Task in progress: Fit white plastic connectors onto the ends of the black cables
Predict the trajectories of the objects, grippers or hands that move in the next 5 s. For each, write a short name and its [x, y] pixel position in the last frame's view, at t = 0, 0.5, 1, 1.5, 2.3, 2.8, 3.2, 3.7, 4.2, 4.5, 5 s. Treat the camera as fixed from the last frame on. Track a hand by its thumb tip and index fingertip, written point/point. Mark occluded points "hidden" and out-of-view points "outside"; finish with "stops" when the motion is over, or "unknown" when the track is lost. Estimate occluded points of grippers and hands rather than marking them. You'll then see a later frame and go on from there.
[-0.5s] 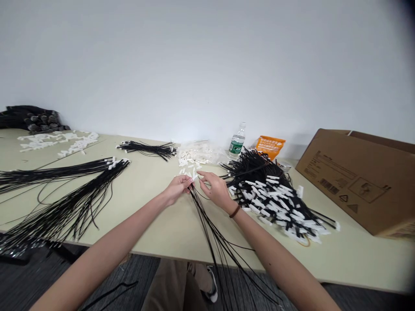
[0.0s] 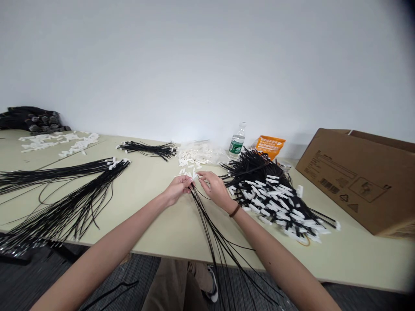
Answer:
left hand: [196, 179]/[193, 183] [193, 178]/[191, 181] [193, 178]/[192, 180] [191, 177]/[190, 181] [188, 173]/[188, 176] [189, 173]/[188, 176] [188, 174]/[188, 176] [188, 173]/[188, 176] [189, 173]/[188, 177] [189, 173]/[188, 177] [194, 176]/[192, 180]
right hand: [201, 180]/[197, 178] [196, 188]/[191, 187] [202, 176]/[199, 174] [229, 162]/[227, 158] [206, 178]/[209, 185] [205, 178]/[209, 185] [206, 177]/[209, 185] [205, 179]/[208, 186] [205, 178]/[208, 186] [205, 178]/[209, 186] [203, 179]/[202, 182]

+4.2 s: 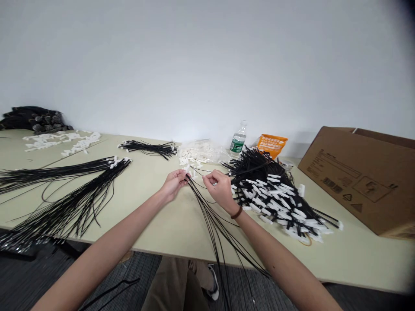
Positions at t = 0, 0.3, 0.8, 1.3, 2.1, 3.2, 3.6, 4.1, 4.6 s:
left hand: [189, 172]/[188, 175] [189, 172]/[189, 176] [194, 175]/[192, 179] [197, 178]/[194, 183] [192, 174]/[191, 179] [195, 182]/[193, 183] [196, 181]/[193, 182] [194, 176]/[192, 180] [192, 174]/[192, 175]
right hand: [205, 177]/[209, 185] [205, 177]/[209, 185] [203, 178]/[203, 181] [202, 181]/[199, 183] [203, 180]/[200, 176] [198, 186]/[196, 185] [198, 186]/[195, 184] [199, 185]/[194, 181] [200, 184]/[194, 180]

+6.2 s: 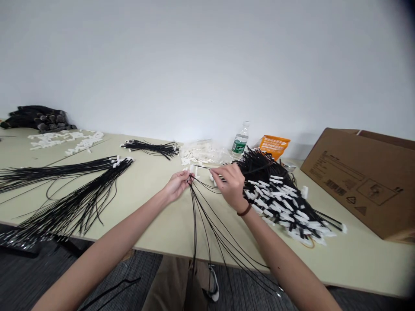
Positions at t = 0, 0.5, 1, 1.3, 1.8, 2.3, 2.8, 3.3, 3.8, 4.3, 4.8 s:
left hand: [190, 173]/[192, 174] [193, 173]/[193, 174] [194, 173]/[193, 174] [194, 173]/[192, 175] [199, 178]/[196, 180] [199, 179]/[198, 182] [194, 175]/[194, 177] stops
right hand: [213, 172]/[211, 172] [209, 176]/[207, 177] [208, 176]/[207, 177] [208, 176]/[208, 177] [207, 177]/[206, 179] [206, 178]/[202, 180] [199, 186]/[193, 187] [202, 184]/[195, 184] [200, 189]/[193, 187] [204, 178]/[199, 177] [240, 155]/[237, 151]

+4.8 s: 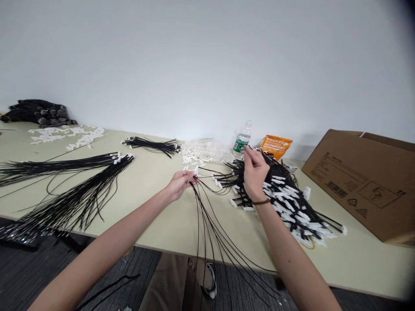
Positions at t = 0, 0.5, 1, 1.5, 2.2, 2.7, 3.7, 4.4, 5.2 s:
left hand: [195, 174]/[196, 176] [195, 172]/[195, 174] [196, 172]/[195, 174] [197, 172]/[195, 174] [202, 177]/[200, 181] [203, 179]/[201, 183] [195, 171]/[194, 173] [196, 174]/[195, 175] [197, 174]/[195, 175]
right hand: [243, 154]/[240, 150] [211, 173]/[212, 176] [211, 173]/[211, 177] [212, 173]/[212, 177] [209, 176]/[209, 179] [208, 177]/[209, 181] [225, 161]/[222, 160] [213, 172]/[211, 171] [213, 173]/[210, 173]

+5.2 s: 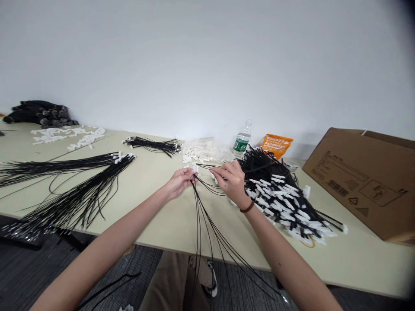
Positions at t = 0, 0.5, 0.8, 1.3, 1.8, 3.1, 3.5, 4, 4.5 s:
left hand: [196, 173]/[194, 174] [198, 173]/[196, 176] [202, 180]/[199, 183] [199, 176]/[198, 179] [196, 171]/[195, 174] [195, 170]/[194, 172] [195, 170]/[194, 172] [199, 174]/[196, 177] [202, 179]/[199, 182]
right hand: [212, 172]/[209, 172] [212, 172]/[209, 173] [207, 178]/[204, 179] [205, 179]/[201, 174] [207, 173]/[204, 172] [213, 171]/[213, 177] [213, 170]/[215, 176] [211, 172]/[211, 175] [207, 178]/[203, 180]

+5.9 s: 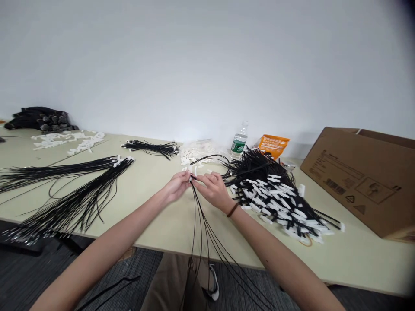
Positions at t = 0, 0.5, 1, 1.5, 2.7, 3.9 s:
right hand: [198, 185]/[193, 183] [198, 186]/[193, 185] [198, 186]/[193, 185] [198, 186]/[192, 185] [232, 156]/[229, 153] [207, 175]/[205, 175]

